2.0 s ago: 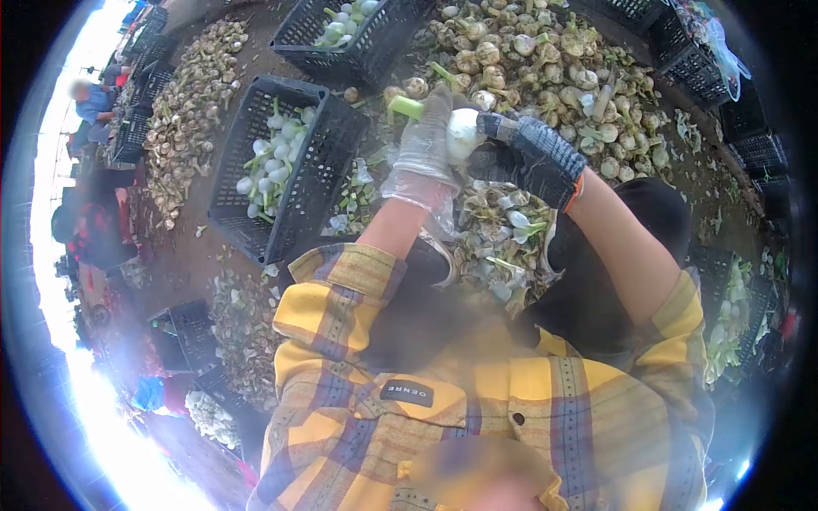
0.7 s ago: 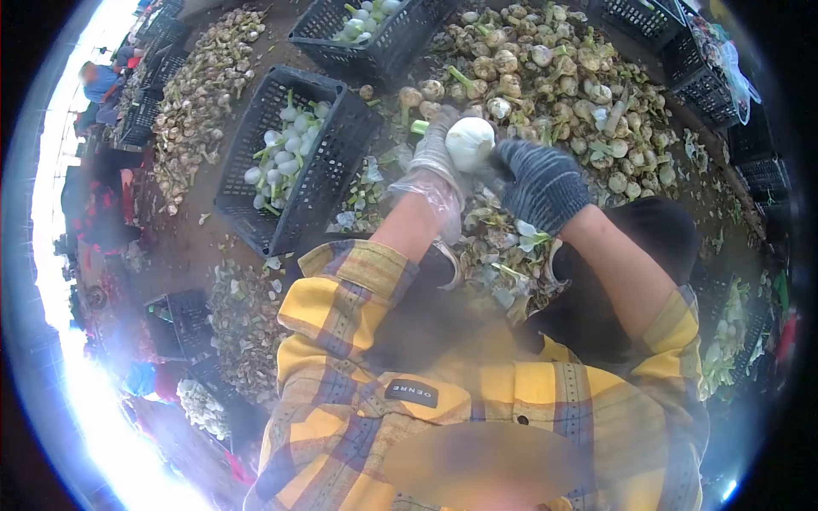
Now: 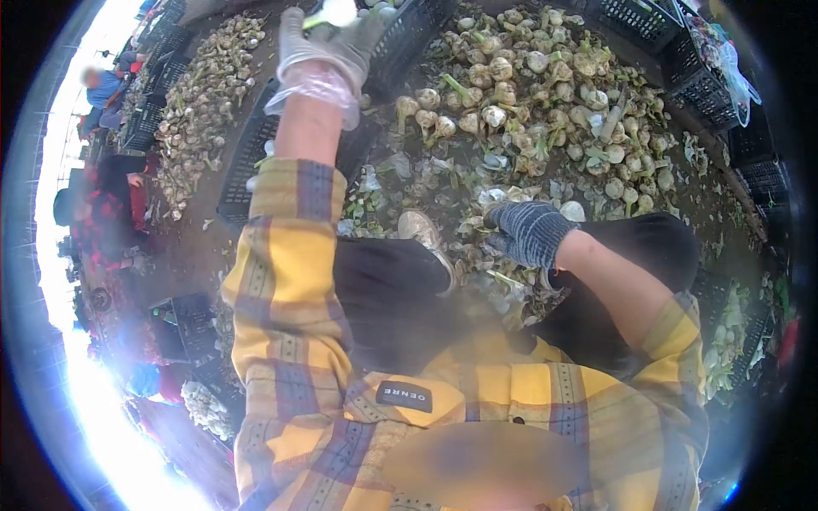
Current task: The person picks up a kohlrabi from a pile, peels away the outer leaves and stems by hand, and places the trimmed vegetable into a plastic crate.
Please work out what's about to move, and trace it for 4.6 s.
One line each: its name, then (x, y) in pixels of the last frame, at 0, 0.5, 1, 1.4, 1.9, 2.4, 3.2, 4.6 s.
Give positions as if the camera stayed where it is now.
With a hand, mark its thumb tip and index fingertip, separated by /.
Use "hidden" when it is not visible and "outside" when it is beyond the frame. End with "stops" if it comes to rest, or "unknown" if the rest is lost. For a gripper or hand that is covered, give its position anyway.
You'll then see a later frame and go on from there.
left hand: (312, 20)/(351, 17) (414, 95)/(430, 102) (435, 93)/(452, 104) (435, 94)/(451, 105) (417, 89)/(432, 98) (450, 107)/(458, 115) (439, 105)/(453, 113) (446, 111)/(462, 123)
right hand: (501, 240)/(500, 225) (514, 142)/(524, 133) (508, 136)/(506, 127) (482, 198)/(486, 188) (466, 182)/(476, 176) (482, 119)/(472, 126) (472, 143)/(473, 144) (470, 146)/(476, 143)

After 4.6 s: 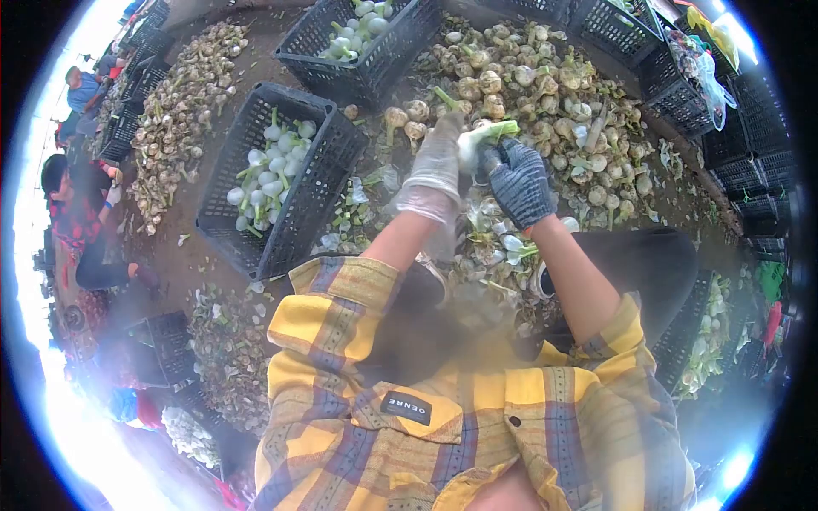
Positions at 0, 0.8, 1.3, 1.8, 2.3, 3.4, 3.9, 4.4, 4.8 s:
kohlrabi with long green stem: (469, 149) (476, 156) (477, 153) (453, 143) (433, 145) (464, 155) (469, 154) (443, 153) (413, 154)
left hand: (458, 119)/(470, 132) (475, 126)/(480, 137) (473, 131)/(477, 136) (430, 120)/(445, 127) (402, 103)/(432, 116) (455, 124)/(451, 122) (460, 123)/(460, 137) (432, 128)/(439, 130) (395, 129)/(404, 136)
right hand: (484, 153)/(487, 151) (498, 144)/(491, 145) (510, 148)/(502, 144) (521, 148)/(510, 141) (484, 204)/(501, 180) (494, 155)/(488, 154) (498, 152)/(491, 147) (495, 171)/(496, 157) (473, 197)/(471, 191)

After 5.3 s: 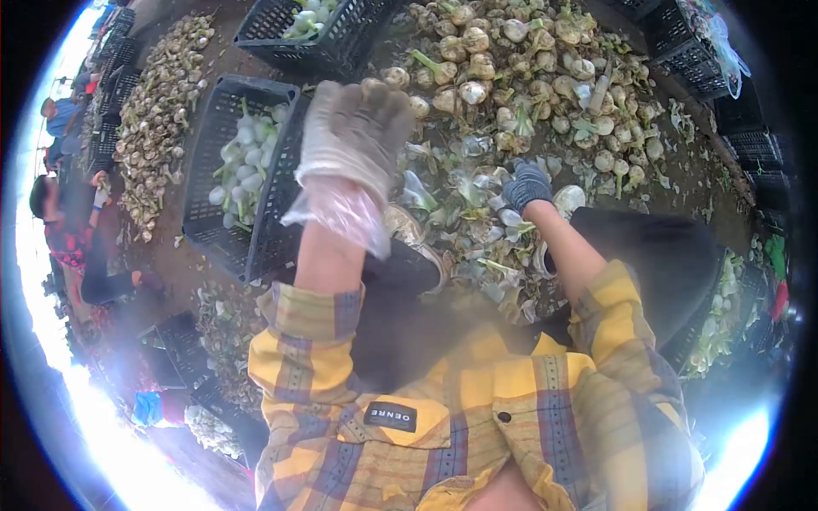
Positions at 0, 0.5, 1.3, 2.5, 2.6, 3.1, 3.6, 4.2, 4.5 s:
small kohlrabi with pale stem: (507, 142) (495, 112) (466, 172) (440, 230) (437, 232) (440, 216) (460, 220) (470, 213) (476, 235)
left hand: (320, 89)/(353, 84) (391, 77)/(411, 93) (478, 141)/(463, 126) (447, 126)/(455, 120) (448, 128)/(456, 124) (438, 114)/(452, 124) (474, 121)/(467, 131) (470, 134)/(471, 138) (468, 129)/(478, 140)
right hand: (504, 178)/(511, 169) (503, 143)/(500, 132) (489, 143)/(478, 149) (476, 142)/(465, 156) (473, 145)/(465, 159) (473, 159)/(471, 154) (488, 151)/(485, 152) (489, 160)/(481, 158) (498, 150)/(490, 152)

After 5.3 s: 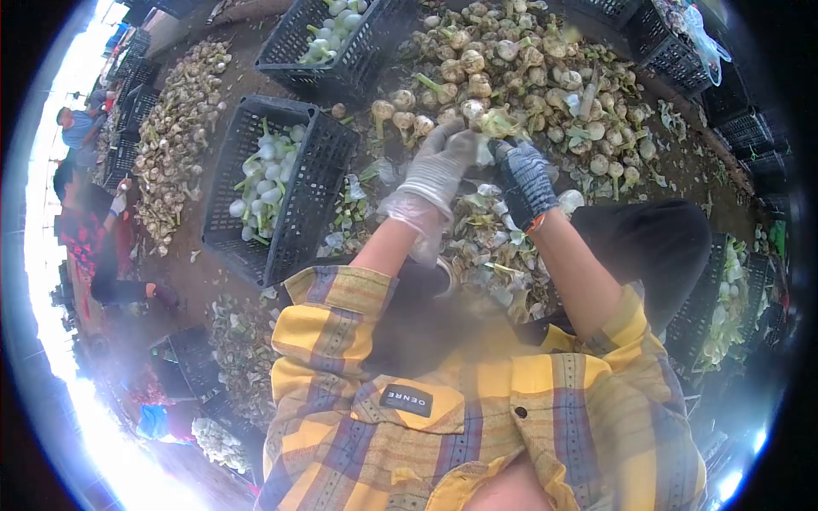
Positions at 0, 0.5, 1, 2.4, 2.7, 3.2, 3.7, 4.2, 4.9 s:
small kohlrabi with pale stem: (470, 151) (463, 148) (417, 137) (452, 154) (445, 153) (449, 153) (443, 154) (420, 149) (257, 141)
left hand: (466, 132)/(465, 128) (454, 126)/(457, 127) (394, 109)/(422, 115) (447, 121)/(452, 128) (432, 125)/(437, 121) (437, 113)/(447, 114) (426, 110)/(442, 114) (387, 112)/(417, 117) (313, 109)/(345, 103)
right hand: (494, 151)/(482, 150) (497, 144)/(479, 138) (507, 170)/(504, 160) (477, 152)/(475, 148) (489, 146)/(480, 142) (470, 153)/(462, 160) (462, 158)/(453, 161) (467, 184)/(469, 187) (485, 168)/(500, 165)

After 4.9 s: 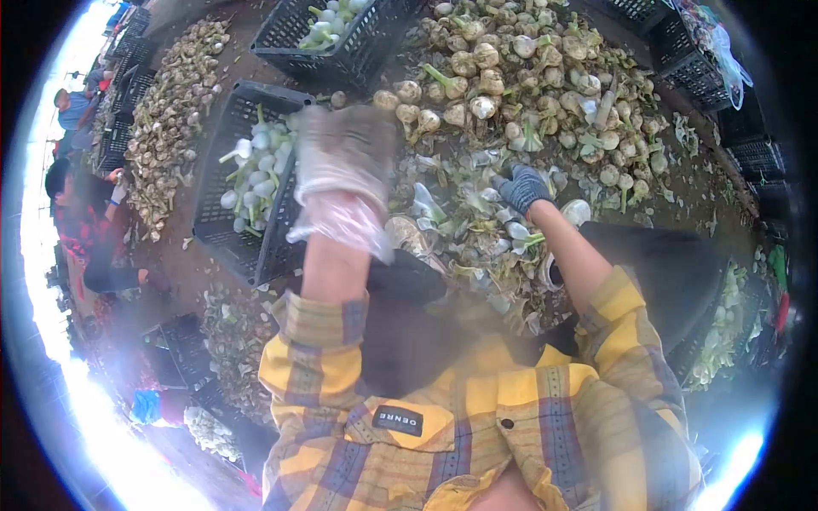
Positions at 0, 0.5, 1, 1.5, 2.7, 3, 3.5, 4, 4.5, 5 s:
round kohlrabi with thick green stem: (482, 107) (476, 99) (454, 121) (490, 148) (472, 153) (468, 153) (477, 168) (471, 164) (444, 159) (450, 182)
left hand: (305, 113)/(343, 106) (402, 96)/(426, 103) (419, 105)/(429, 121) (473, 123)/(467, 110) (504, 137)/(471, 125) (484, 124)/(470, 131) (471, 122)/(478, 135) (465, 130)/(479, 134) (430, 119)/(439, 132) (435, 115)/(456, 134)
right hand: (493, 175)/(509, 172) (483, 95)/(474, 108) (451, 142)/(463, 108) (500, 145)/(495, 159) (507, 152)/(505, 146) (506, 151)/(501, 148) (509, 165)/(504, 157) (515, 158)/(507, 155) (536, 158)/(526, 150) (483, 175)/(486, 167)

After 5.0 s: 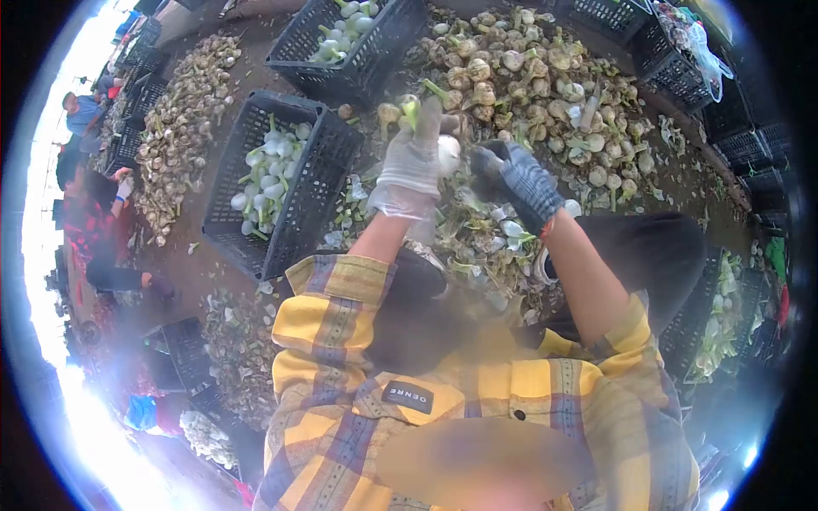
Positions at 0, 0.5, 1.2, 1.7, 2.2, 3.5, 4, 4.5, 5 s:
round kohlrabi with thick green stem: (445, 155) (451, 161) (457, 157) (461, 161) (461, 161) (437, 156) (430, 149) (425, 150) (439, 153)
left hand: (432, 104)/(449, 124) (443, 110)/(464, 135) (449, 116)/(452, 127) (463, 124)/(460, 131) (464, 128)/(461, 123) (417, 116)/(437, 127) (396, 114)/(423, 123) (397, 116)/(418, 123) (424, 108)/(436, 122)
right hand: (473, 154)/(477, 153) (470, 163)/(463, 165) (489, 151)/(475, 159) (479, 167)/(465, 163) (470, 186)/(465, 169) (472, 168)/(467, 151) (455, 183)/(468, 161) (468, 171)/(472, 164) (449, 148)/(454, 150)

